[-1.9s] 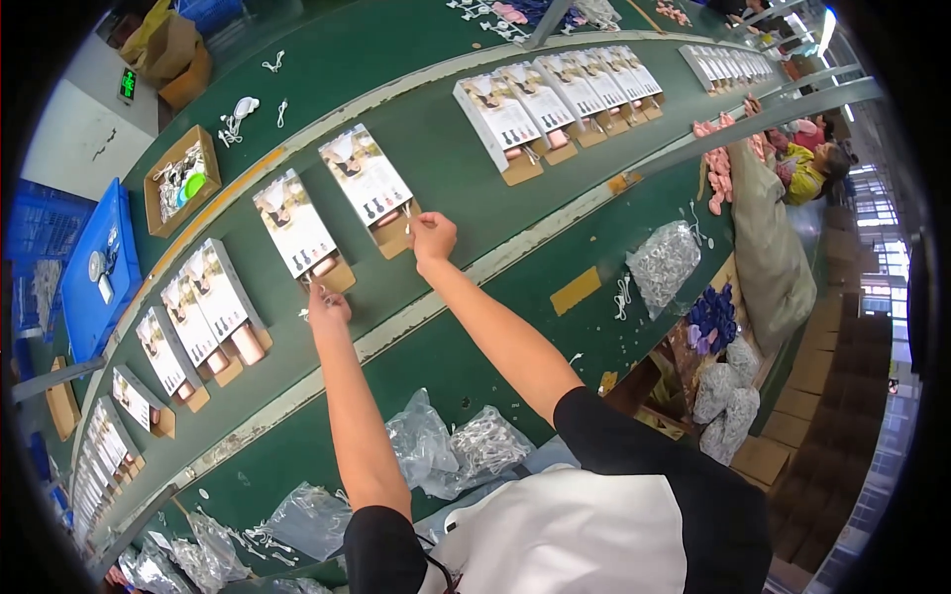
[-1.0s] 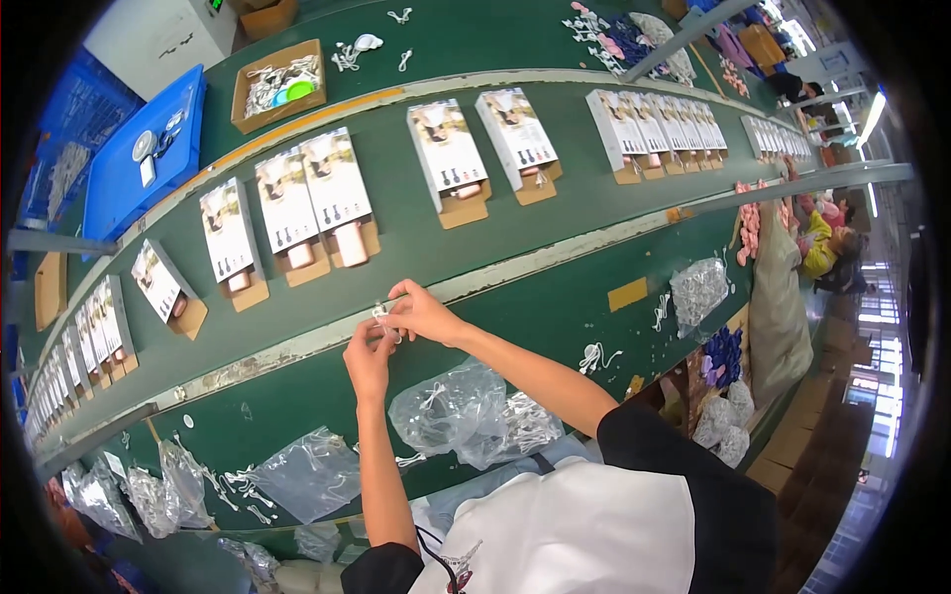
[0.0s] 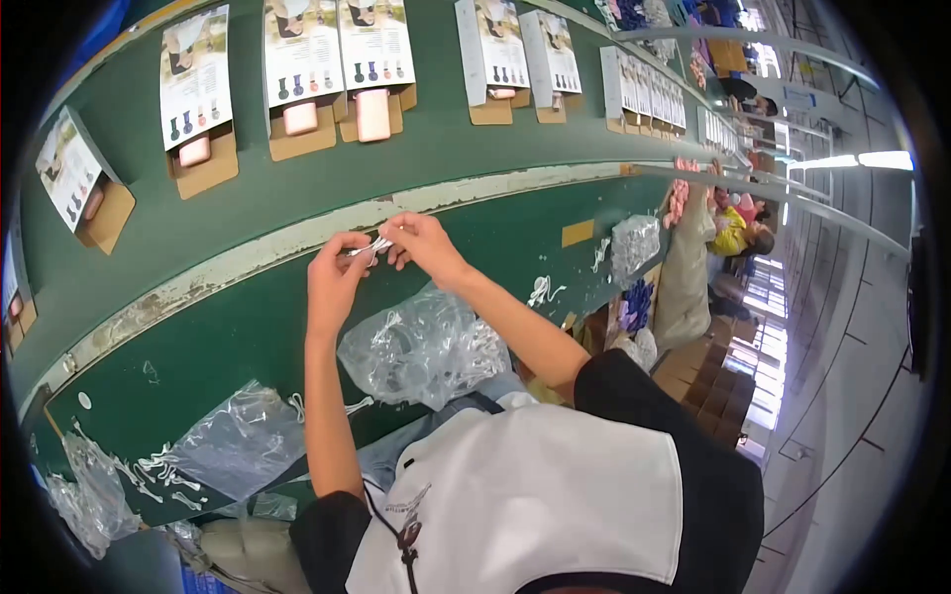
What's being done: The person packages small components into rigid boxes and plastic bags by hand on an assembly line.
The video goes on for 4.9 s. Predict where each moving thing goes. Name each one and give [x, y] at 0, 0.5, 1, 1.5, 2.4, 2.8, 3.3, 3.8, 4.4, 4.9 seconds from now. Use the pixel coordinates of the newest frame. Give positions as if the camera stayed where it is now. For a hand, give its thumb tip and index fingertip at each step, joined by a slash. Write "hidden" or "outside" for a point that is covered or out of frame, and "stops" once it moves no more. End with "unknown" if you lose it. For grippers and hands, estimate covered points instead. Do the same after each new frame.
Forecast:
large white woven sack: hidden hidden hidden hidden hidden hidden [389, 518] [389, 518] [368, 539] [364, 498]
small bunch of white cables: [370, 248] [357, 282] [368, 273] [419, 147] hidden hidden hidden hidden hidden hidden
left hand: [367, 258]/[367, 247] [360, 287]/[358, 276] [365, 286]/[358, 264] [384, 143]/[393, 132] [384, 253]/[396, 225] [347, 476]/[348, 463] [320, 482]/[316, 475] [403, 481]/[400, 476] [395, 458]/[392, 460] [395, 495]/[394, 495]
right hand: [386, 236]/[383, 239] [368, 290]/[365, 266] [373, 279]/[377, 271] [413, 138]/[421, 140] [414, 92]/[409, 88] [454, 102]/[459, 96] [512, 342]/[508, 334] [470, 408]/[463, 408] [480, 463]/[474, 464] [442, 436]/[442, 435]

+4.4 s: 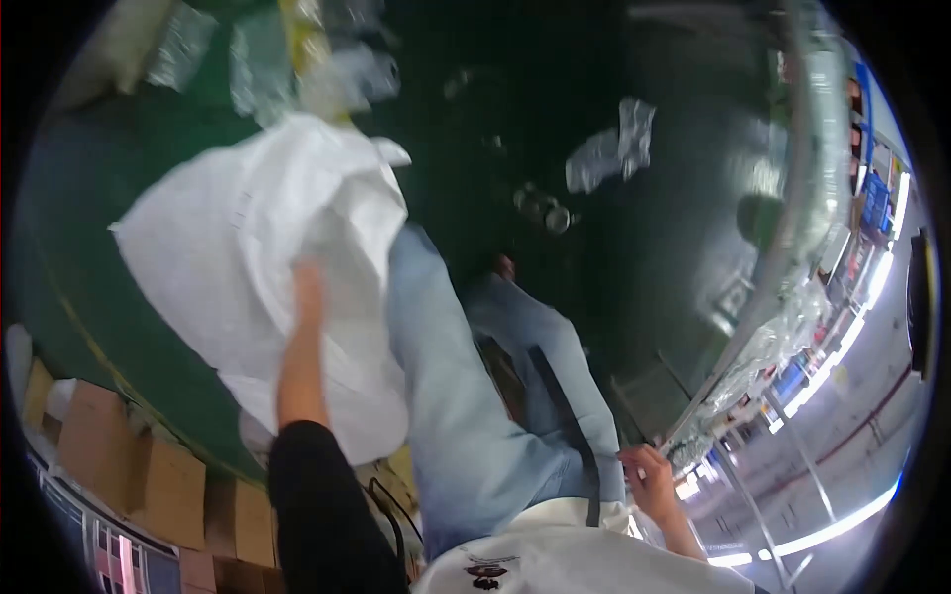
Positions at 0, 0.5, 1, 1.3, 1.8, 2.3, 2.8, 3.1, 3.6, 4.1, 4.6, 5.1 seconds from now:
clear plastic bag of white cables: hidden [207, 251] [256, 283] [247, 287] [239, 291] [540, 576] [749, 542] [757, 499] [751, 436] [743, 431] [739, 422] [751, 433]
large white woven sack: [267, 267] [341, 235] [297, 237] [271, 229] [242, 250] [276, 308] [276, 308] [276, 308] hidden hidden hidden hidden
left hand: [319, 274]/[312, 268] [211, 274]/[210, 272] [229, 320]/[220, 315] [210, 295]/[201, 298] [230, 272]/[234, 272] [484, 511]/[485, 503] [734, 519]/[762, 498] [737, 504]/[771, 482] [740, 435]/[760, 427] [741, 425]/[751, 427] [736, 424]/[743, 429] [762, 439]/[763, 443]
right hand: [629, 466]/[623, 460] [584, 392]/[579, 391] [570, 380]/[563, 382] [569, 350]/[562, 355] [579, 380]/[571, 379] [586, 552]/[620, 561] [736, 522]/[778, 517] [725, 514]/[762, 506] [732, 455]/[759, 452] [724, 444]/[745, 440] [716, 433]/[730, 423] [741, 441]/[744, 434]

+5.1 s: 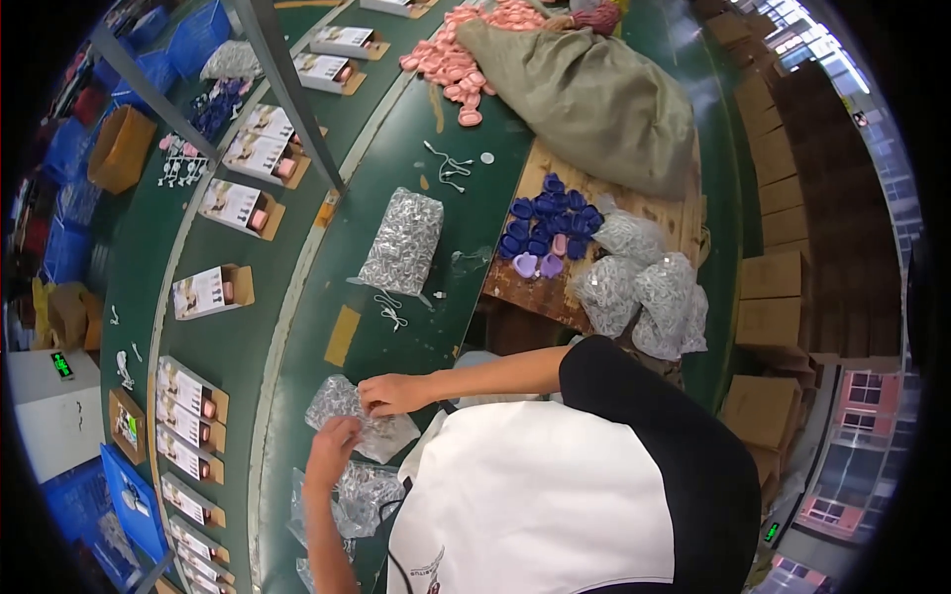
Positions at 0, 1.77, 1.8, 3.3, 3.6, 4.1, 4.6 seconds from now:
clear plastic bag of white cables: [361, 417] [408, 429] [403, 427] [362, 405] [368, 411] stops
coiled white cable: hidden hidden hidden [353, 331] [344, 112] [328, 87] hidden
left hand: [359, 442]/[355, 433] [385, 491]/[361, 491] [380, 489]/[354, 489] [343, 390]/[330, 382] [327, 399]/[318, 401] [211, 301]/[212, 303] [289, 132]/[291, 135]
right hand: [379, 421]/[370, 416] [432, 398]/[444, 372] [430, 393]/[442, 368] [360, 323]/[359, 310] [355, 119]/[362, 119] [342, 105]/[335, 91] [299, 135]/[299, 127]

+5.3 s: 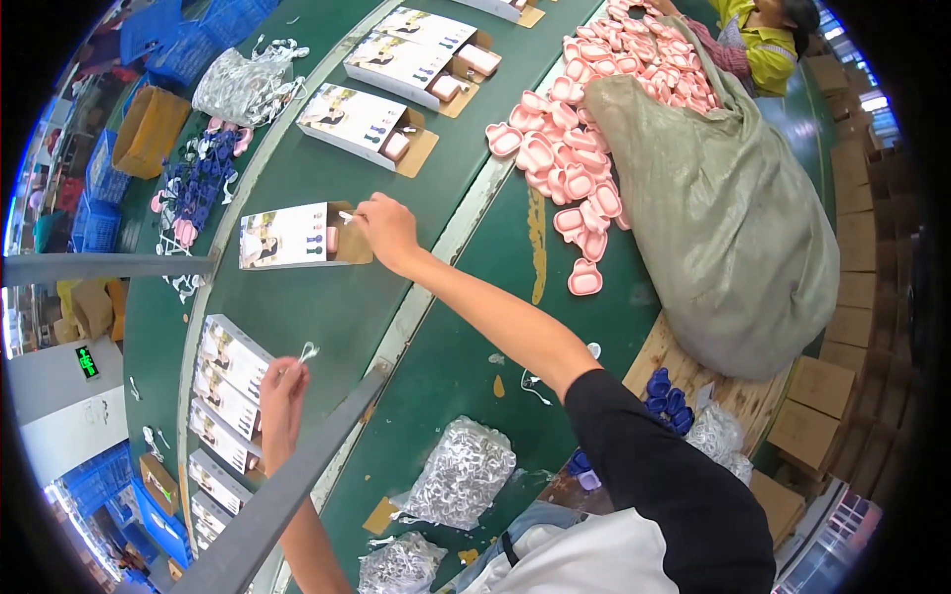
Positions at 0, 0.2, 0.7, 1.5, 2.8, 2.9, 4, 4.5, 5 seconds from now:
coiled white cable: [306, 353] [292, 381] hidden hidden hidden hidden hidden hidden hidden
coiled white cable: hidden hidden hidden hidden outside outside [262, 356] [254, 360] [254, 360]
coiled white cable: hidden hidden hidden hidden [348, 583] [346, 582] [279, 394] [314, 298] [299, 309]
left hand: [295, 366]/[296, 362] [276, 396]/[277, 393] [291, 377]/[292, 376] [415, 567]/[394, 552] [371, 550]/[355, 543] [366, 550]/[351, 545] [319, 362]/[321, 357] [317, 306]/[347, 297] [396, 497]/[379, 499]
right hand: [357, 221]/[359, 215] [341, 234]/[342, 217] [306, 374]/[308, 367] [328, 326]/[316, 310] [382, 541]/[370, 527] [381, 544]/[368, 528] [377, 240]/[376, 240] [431, 321]/[409, 304] [377, 491]/[366, 492]

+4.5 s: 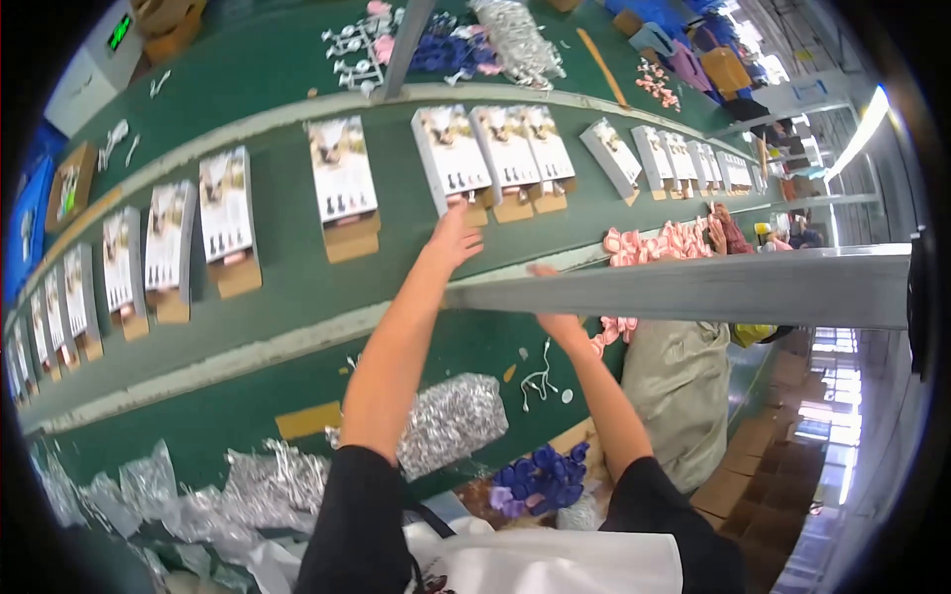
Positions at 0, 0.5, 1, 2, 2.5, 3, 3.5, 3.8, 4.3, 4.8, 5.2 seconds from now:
coiled white cable: hidden hidden [312, 407] [256, 310] [241, 254] [283, 237] hidden hidden hidden hidden hidden
coiled white cable: hidden [336, 403] [336, 403] [275, 423] [309, 347] [356, 262] [409, 183] hidden hidden hidden hidden
coiled white cable: hidden hidden hidden hidden hidden hidden hidden hidden hidden [149, 528] [173, 484]
coiled white cable: hidden hidden hidden hidden hidden hidden hidden hidden hidden [157, 497] [191, 456]
left hand: [452, 202]/[455, 219] [354, 399]/[333, 391] [325, 417]/[310, 407] [250, 318]/[261, 321] [232, 260]/[239, 261] [263, 230]/[277, 231] [244, 433]/[243, 412] [208, 494]/[201, 482] [188, 493]/[183, 477] [177, 479]/[176, 467] [209, 443]/[216, 437]
right hand: [524, 288]/[525, 266] [350, 380]/[339, 374] [348, 391]/[334, 386] [294, 410]/[290, 407] [376, 322]/[381, 321] [413, 211]/[418, 209] [430, 192]/[440, 185] [402, 304]/[410, 287] [304, 504]/[301, 494] [181, 503]/[184, 488] [223, 465]/[228, 463]

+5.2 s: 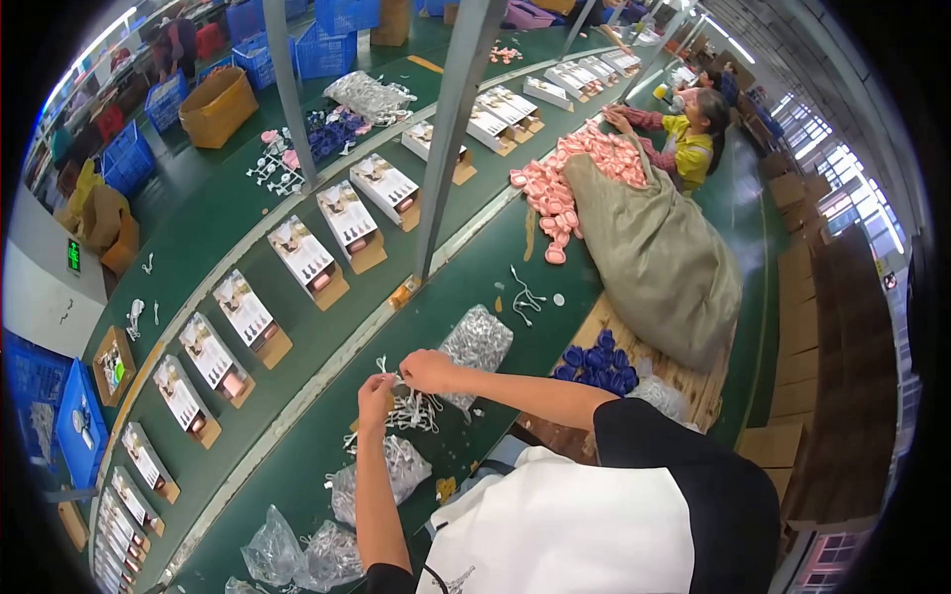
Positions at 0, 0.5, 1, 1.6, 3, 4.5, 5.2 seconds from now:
coiled white cable: [386, 368] [458, 266] [376, 234] [374, 203] [374, 203] hidden hidden
coiled white cable: [383, 380] [370, 347] [363, 305] [356, 252] [360, 224] hidden hidden
coiled white cable: hidden [386, 339] [386, 339] [386, 339] [368, 380] hidden hidden
coiled white cable: hidden hidden hidden [354, 457] [308, 396] hidden hidden
left hand: [391, 376]/[393, 375] [380, 361]/[374, 360] [349, 260]/[344, 262] [393, 419]/[379, 410] [297, 406]/[298, 402] [263, 549]/[248, 550] [250, 552]/[237, 560]
right hand: [410, 379]/[413, 379] [471, 283]/[470, 289] [397, 240]/[398, 238] [361, 292]/[360, 278] [384, 371]/[368, 369] [360, 496]/[349, 488] [348, 497]/[332, 491]

